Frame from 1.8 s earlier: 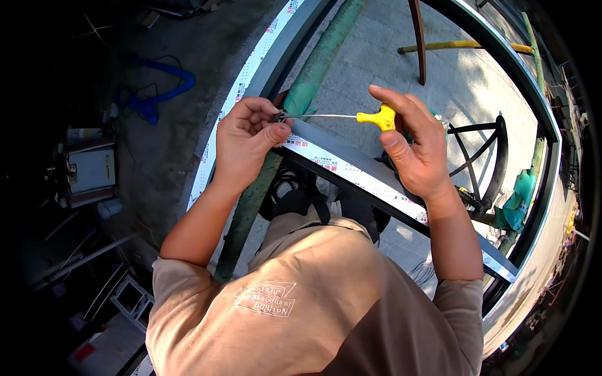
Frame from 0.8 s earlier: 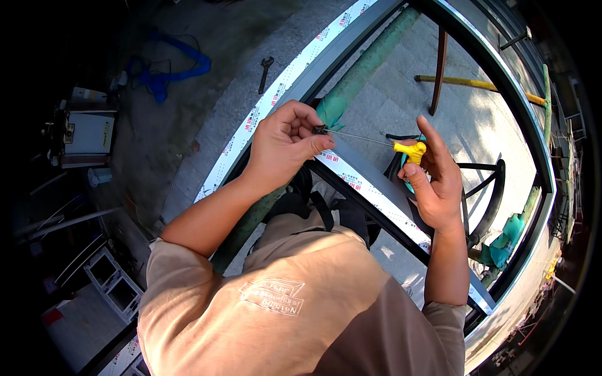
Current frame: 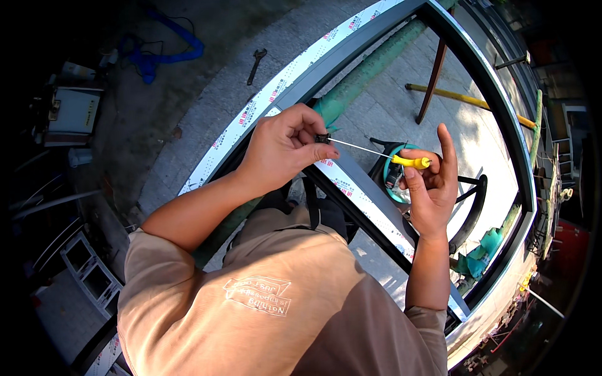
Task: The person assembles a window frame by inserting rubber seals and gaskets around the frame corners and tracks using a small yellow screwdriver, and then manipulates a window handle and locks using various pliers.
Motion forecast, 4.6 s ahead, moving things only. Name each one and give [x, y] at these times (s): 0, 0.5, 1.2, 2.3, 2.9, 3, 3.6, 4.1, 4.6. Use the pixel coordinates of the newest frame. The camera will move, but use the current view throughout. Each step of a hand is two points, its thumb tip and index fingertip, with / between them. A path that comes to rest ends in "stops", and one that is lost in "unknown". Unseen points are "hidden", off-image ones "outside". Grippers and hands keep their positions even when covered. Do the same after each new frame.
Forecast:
yellow T-handle hex screwdriver: [406, 162] [404, 164] [379, 156] [382, 113] [375, 171] [381, 172] [405, 152] [406, 154] [400, 158]
small dark metal lock piece: [323, 138] [323, 143] [309, 134] [276, 81] [293, 172] [299, 176] [299, 184] [324, 177] [329, 176]
left hand: [330, 153]/[319, 135] [332, 157]/[319, 141] [318, 144]/[307, 132] [279, 76]/[269, 72] [287, 167]/[289, 169] [296, 173]/[298, 171] [298, 186]/[303, 178] [324, 184]/[324, 173] [328, 181]/[323, 173]
right hand: [409, 167]/[419, 139] [404, 174]/[414, 138] [382, 160]/[381, 144] [378, 126]/[379, 100] [378, 180]/[368, 170] [382, 181]/[372, 171] [402, 159]/[398, 138] [408, 161]/[404, 139] [399, 166]/[395, 143]

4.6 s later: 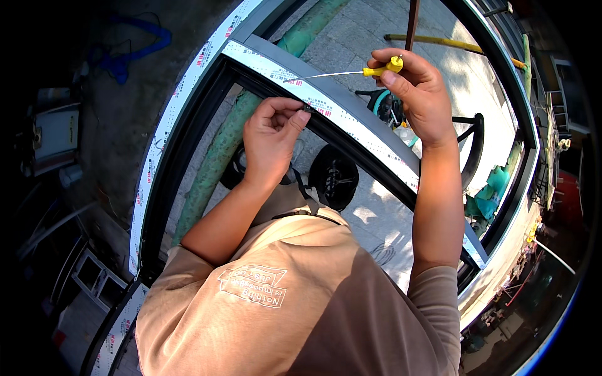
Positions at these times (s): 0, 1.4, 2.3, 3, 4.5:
yellow T-handle hex screwdriver: [380, 70] [380, 77] [389, 73] [389, 74] [407, 72]
left hand: [307, 114]/[300, 107] [308, 114]/[296, 105] [312, 110]/[291, 99] [313, 109]/[293, 95] [306, 114]/[299, 99]
right hand: [381, 77]/[371, 55] [382, 82]/[372, 61] [393, 77]/[383, 56] [394, 78]/[385, 57] [415, 73]/[404, 52]

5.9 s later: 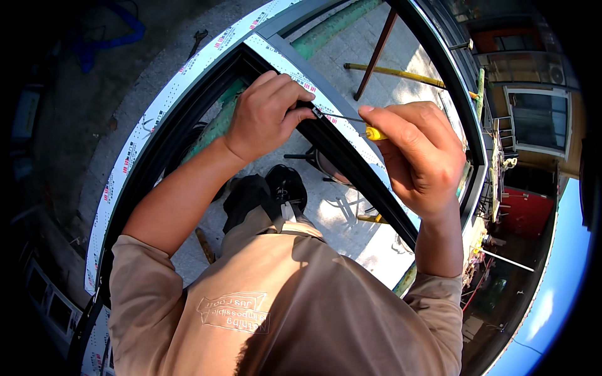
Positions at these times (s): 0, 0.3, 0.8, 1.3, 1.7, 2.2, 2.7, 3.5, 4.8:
yellow T-handle hex screwdriver: [374, 133] [363, 139] [355, 170] [359, 92] [354, 111] [356, 118] [360, 149] [363, 106] [367, 106]
right hand: [381, 132]/[369, 113] [373, 143]/[360, 118] [367, 171]/[352, 147] [355, 110]/[355, 80] [368, 104]/[345, 66] [366, 142]/[369, 100] [344, 152]/[340, 113] [347, 124]/[340, 77] [360, 121]/[342, 80]

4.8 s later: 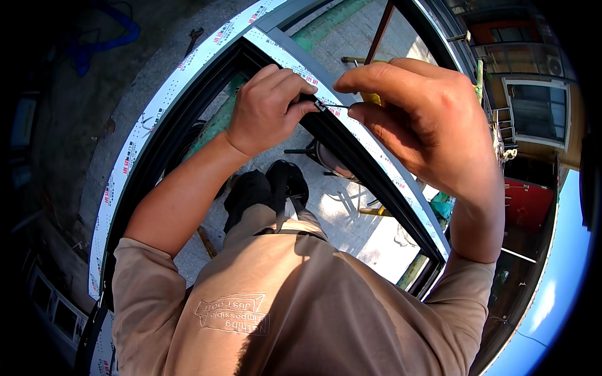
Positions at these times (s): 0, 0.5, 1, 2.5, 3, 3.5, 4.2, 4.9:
yellow T-handle hex screwdriver: [371, 98] [354, 98] [360, 113] [361, 114] [362, 95] [354, 99] [363, 114] [365, 115]
right hand: [364, 113]/[345, 72] [347, 117]/[364, 95] [355, 146]/[359, 96] [365, 138]/[363, 100] [354, 108]/[343, 70] [363, 112]/[373, 88] [365, 149]/[354, 95] [362, 95]/[348, 63]

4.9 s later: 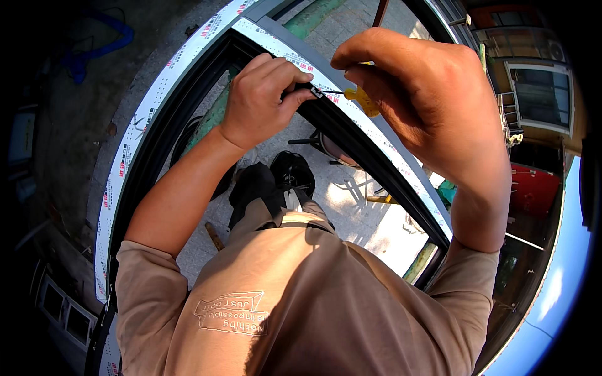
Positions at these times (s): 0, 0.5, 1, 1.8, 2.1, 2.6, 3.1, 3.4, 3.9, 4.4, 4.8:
yellow T-handle hex screwdriver: [363, 99] [346, 88] [358, 100] [360, 89] [364, 93] [348, 91] [348, 91] [349, 93] [344, 89] [346, 99] [347, 107]
right hand: [359, 78]/[340, 45] [366, 97]/[382, 66] [362, 111]/[354, 85] [370, 85]/[346, 51] [374, 110]/[354, 54] [358, 103]/[371, 82] [362, 103]/[344, 76] [366, 106]/[343, 80] [360, 100]/[333, 74] [374, 123]/[355, 97] [375, 117]/[359, 92]

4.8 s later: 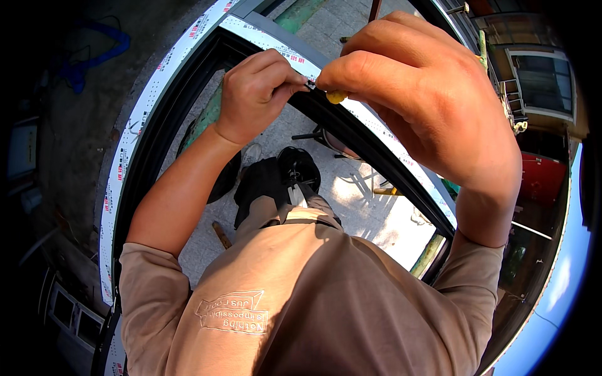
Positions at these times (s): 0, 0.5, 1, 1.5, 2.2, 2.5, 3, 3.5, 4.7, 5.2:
yellow T-handle hex screwdriver: [335, 95] [337, 76] [344, 87] [334, 88] [335, 88] [333, 87] [332, 87] [332, 87] [313, 49] [342, 75]
left hand: [299, 84]/[297, 78] [301, 85]/[301, 64] [302, 86]/[297, 75] [304, 87]/[298, 80] stops
right hand: [365, 103]/[346, 77] [368, 86]/[327, 61] [379, 114]/[320, 65] [359, 85]/[340, 59] [363, 87]/[349, 68] [360, 88]/[349, 68] [357, 85]/[355, 69] [358, 88]/[358, 73] [320, 59]/[336, 36] [364, 80]/[325, 55]

